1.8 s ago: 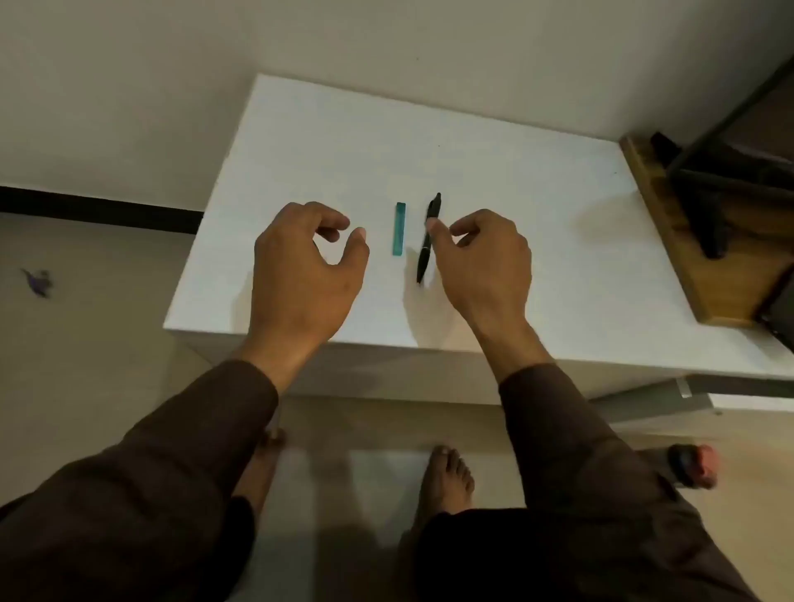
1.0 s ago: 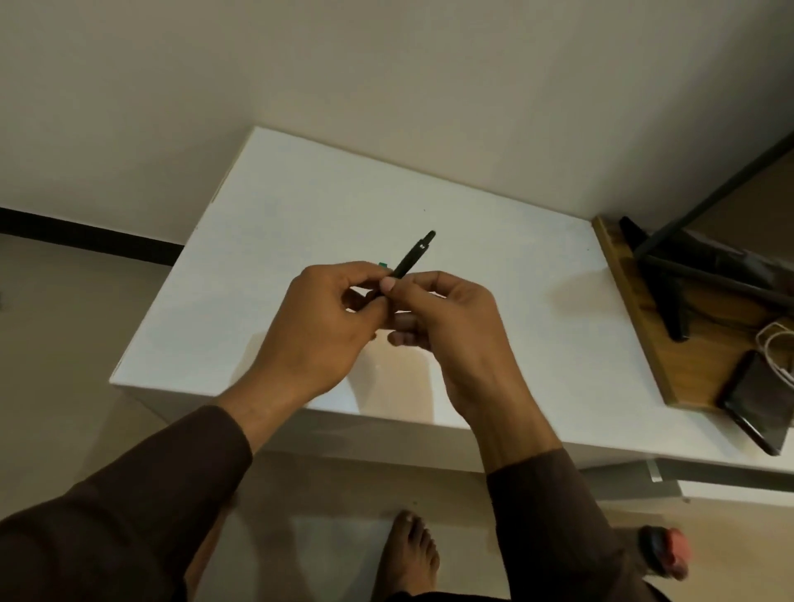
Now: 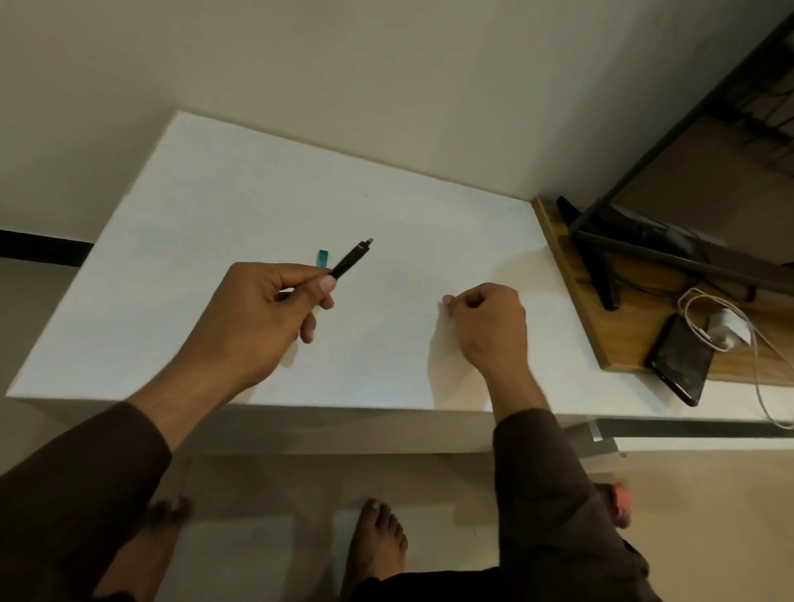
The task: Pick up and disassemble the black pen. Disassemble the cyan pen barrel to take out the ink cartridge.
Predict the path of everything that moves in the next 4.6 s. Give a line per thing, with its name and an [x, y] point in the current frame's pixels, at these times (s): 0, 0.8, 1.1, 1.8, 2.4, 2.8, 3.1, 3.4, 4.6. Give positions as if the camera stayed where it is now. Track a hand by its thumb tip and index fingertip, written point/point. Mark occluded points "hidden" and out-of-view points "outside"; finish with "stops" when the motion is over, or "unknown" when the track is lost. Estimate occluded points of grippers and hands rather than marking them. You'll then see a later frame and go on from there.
black pen (mechanical pencil): [328, 279] [310, 278] [308, 279] [302, 284] [276, 290] [375, 300] [367, 307] stops
translucent cyan barrel: [321, 264] [321, 264] [321, 264] [321, 264] [321, 264] [321, 264] [321, 264] [318, 272] [300, 281]
tiny grey end plug: [370, 240] hidden hidden hidden [427, 315] hidden hidden hidden hidden
small teal barrel cap: [323, 254] [323, 254] [323, 254] [323, 254] [323, 254] [323, 254] [323, 254] [329, 254] [299, 229]
left hand: [329, 273]/[340, 296] [318, 283]/[333, 279] [317, 282]/[332, 277] [315, 280]/[323, 281] [311, 277]/[310, 283] [299, 276]/[293, 283] [324, 285]/[295, 297] [329, 281]/[309, 287] [285, 220]/[294, 224]
right hand: [450, 292]/[452, 306] [371, 249]/[358, 254] [382, 245]/[376, 254] [431, 312]/[440, 327] [298, 303]/[310, 306] [385, 311]/[391, 324] [386, 299]/[404, 318] [407, 265]/[418, 285] [309, 278]/[307, 282]

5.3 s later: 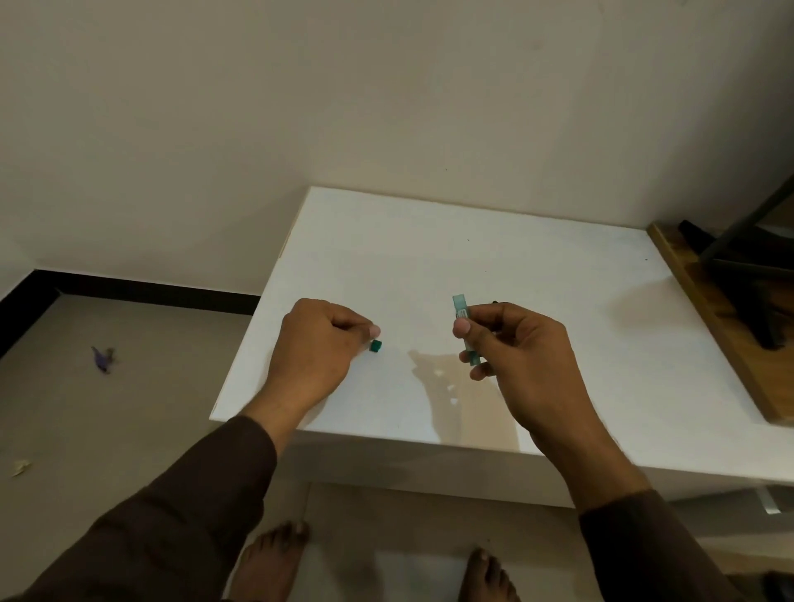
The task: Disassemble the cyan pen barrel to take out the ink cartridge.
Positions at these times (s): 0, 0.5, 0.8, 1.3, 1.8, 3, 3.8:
translucent cyan barrel: [466, 329] [472, 319] [482, 324] [486, 324] [483, 323] [489, 319] [466, 322]
left hand: [371, 322]/[376, 321] [426, 322]/[444, 319] [435, 330]/[451, 329] [442, 339]/[452, 338] [428, 313]/[441, 315] [439, 339]/[452, 334] [425, 291]/[429, 297]

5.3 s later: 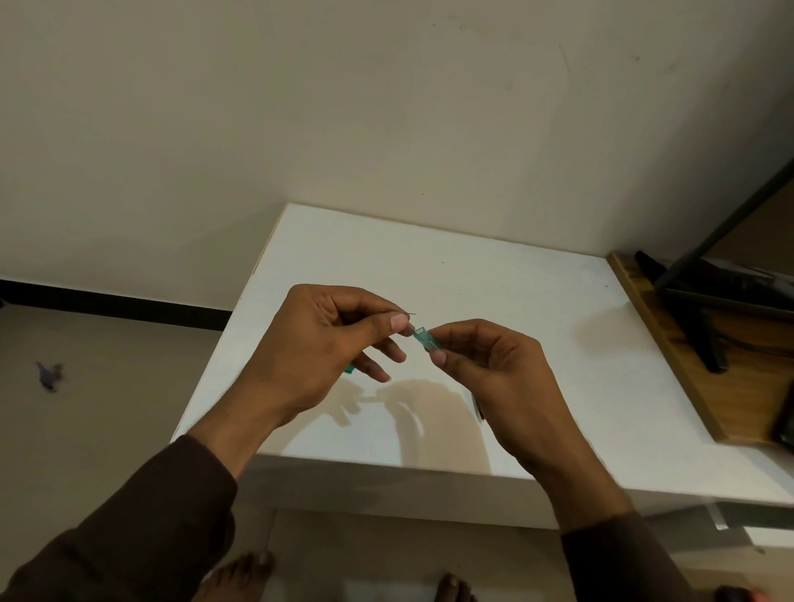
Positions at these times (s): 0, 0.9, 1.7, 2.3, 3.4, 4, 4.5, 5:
translucent cyan barrel: [438, 351] [433, 353] [427, 359] [420, 359] [419, 356] [418, 356] [414, 356] [412, 362]
thin refill (pencil lead): [412, 326] [402, 357] [400, 370] [405, 369] [389, 307] [392, 305] [398, 324] [390, 331]
bunch of thin spare leads: [412, 326] [402, 357] [399, 367] [405, 368] [387, 305] [389, 303] [394, 319] [358, 285]
left hand: [393, 320]/[403, 319] [389, 335]/[400, 347] [398, 345]/[397, 359] [409, 347]/[403, 357] [371, 286]/[377, 301] [371, 277]/[380, 295] [383, 296]/[388, 314] [341, 262]/[350, 280]
right hand: [436, 352]/[431, 337] [435, 354]/[428, 338] [428, 359]/[420, 346] [424, 367]/[420, 350] [421, 360]/[419, 345] [420, 357]/[427, 332] [412, 344]/[409, 341] [416, 356]/[408, 352]

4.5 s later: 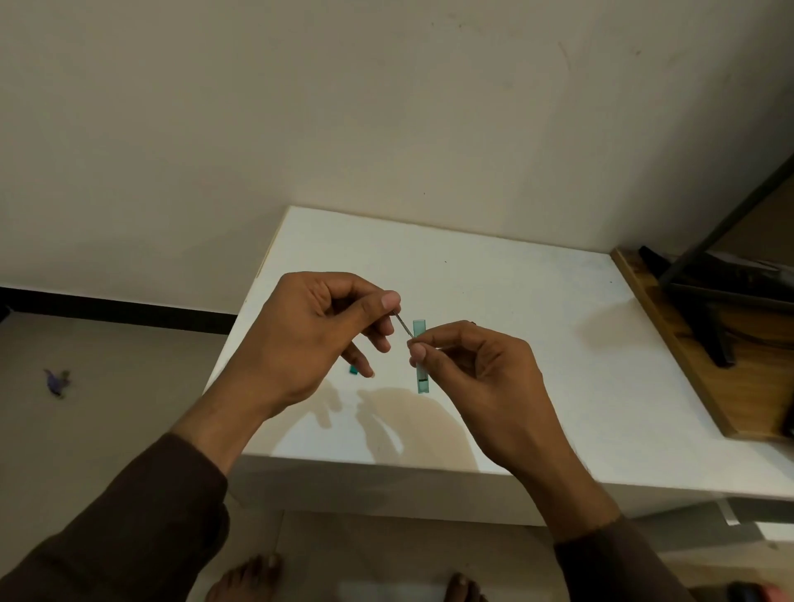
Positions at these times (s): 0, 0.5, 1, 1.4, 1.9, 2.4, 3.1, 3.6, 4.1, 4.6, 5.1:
translucent cyan barrel: [421, 356] [418, 362] [413, 367] [413, 366] [421, 355] [424, 350] [326, 338] [318, 330] [365, 338] [372, 339] [361, 351]
small teal barrel cap: [354, 370] [354, 370] [354, 370] [354, 370] [354, 370] [354, 370] [354, 370] [358, 347] [394, 303] [403, 309] [378, 316]
thin refill (pencil lead): [403, 324] [395, 332] [394, 345] [392, 345] [399, 320] [397, 312] [318, 362] [311, 353] [357, 363] [359, 363] [368, 361]
bunch of thin spare leads: [399, 319] [363, 286] [400, 322] [405, 334] hidden hidden hidden hidden hidden hidden hidden
left hand: [388, 296]/[394, 314] [346, 263]/[355, 281] [388, 298]/[396, 311] [390, 308]/[406, 321] [367, 287]/[391, 297] [388, 306]/[392, 311] [317, 350]/[324, 345] [308, 342]/[310, 344] [353, 353]/[358, 358] [357, 354]/[360, 359] [362, 350]/[365, 357]
right hand: [418, 344]/[415, 341] [422, 356]/[414, 352] [415, 363]/[409, 363] [416, 363]/[410, 364] [428, 350]/[420, 346] [425, 346]/[422, 340] [372, 316]/[373, 310] [363, 346]/[366, 345] [403, 302]/[402, 296] [405, 310]/[405, 304] [389, 324]/[382, 307]

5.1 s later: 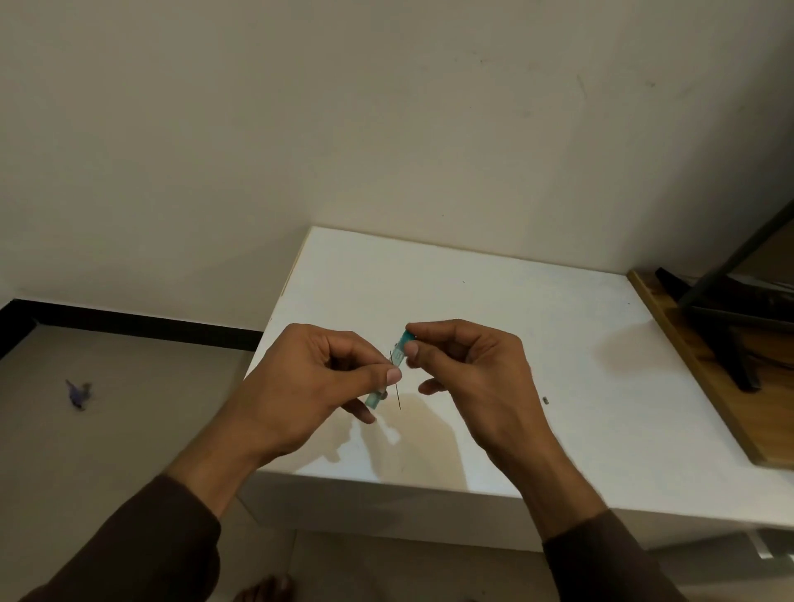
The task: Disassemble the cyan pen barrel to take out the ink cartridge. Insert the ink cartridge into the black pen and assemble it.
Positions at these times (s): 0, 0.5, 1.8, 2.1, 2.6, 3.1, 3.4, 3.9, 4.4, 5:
black pen (mechanical pencil): [501, 391] [501, 391] [501, 391] [501, 391] [498, 386] [442, 378] [416, 358] [414, 363] stops
translucent cyan barrel: [390, 371] [383, 354] hidden [372, 359] [372, 359] hidden hidden hidden hidden hidden
thin refill (pencil lead): [396, 381] [342, 373] hidden [611, 352] [599, 345] [527, 291] [492, 274] [489, 277] [491, 282] [481, 286]
left hand: [391, 370]/[393, 378] [340, 360]/[343, 366] [483, 348]/[472, 371] [515, 381]/[502, 395] [508, 366]/[494, 386] [445, 365]/[456, 348] [414, 351]/[425, 334] [414, 356]/[423, 337] [419, 359]/[431, 341] [419, 357]/[431, 342]
right hand: [415, 345]/[409, 329] [406, 337]/[404, 335] [511, 366]/[516, 330] [610, 363]/[610, 342] [592, 360]/[594, 353] [523, 301]/[546, 272] [485, 285]/[515, 254] [486, 285]/[513, 255] [491, 288]/[518, 257] [478, 295]/[501, 266]

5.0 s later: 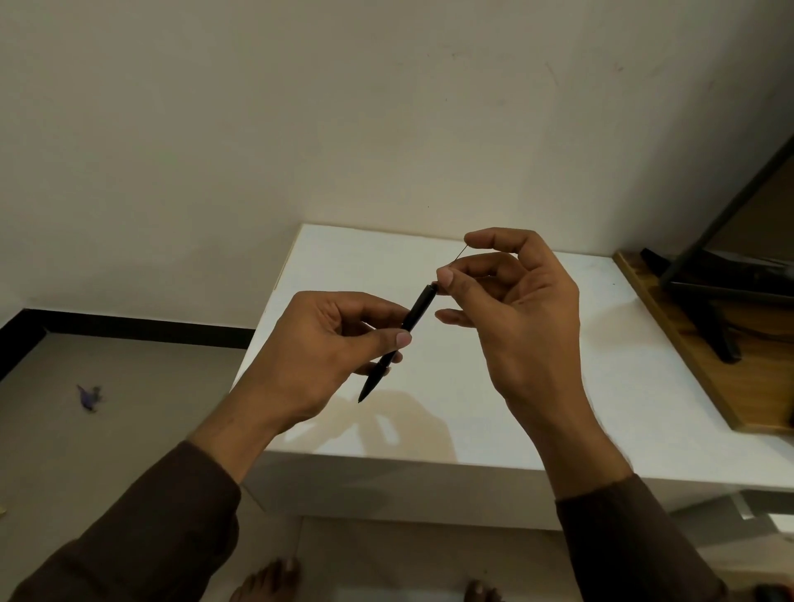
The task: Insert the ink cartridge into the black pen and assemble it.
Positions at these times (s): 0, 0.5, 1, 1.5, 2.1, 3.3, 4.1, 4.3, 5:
black pen (mechanical pencil): [398, 341] [397, 342] [395, 342] [395, 343] [395, 354] [391, 347] [392, 349] [394, 352] [439, 366]
tiny grey end plug: hidden hidden hidden hidden hidden [433, 289] [442, 299] [443, 303] [488, 318]
left hand: [398, 335]/[408, 320] [397, 335]/[408, 319] [396, 336]/[405, 318] [399, 336]/[407, 320] [401, 349]/[412, 329] [393, 341]/[404, 324] [397, 342]/[410, 329] [401, 342]/[413, 331] [448, 357]/[456, 346]
right hand: [448, 273]/[467, 244] [448, 276]/[460, 253] [448, 280]/[443, 273] [445, 291]/[439, 276] [535, 371]/[528, 369] [449, 294]/[439, 297] [447, 300]/[435, 304] [453, 307]/[435, 308] [537, 324]/[523, 327]

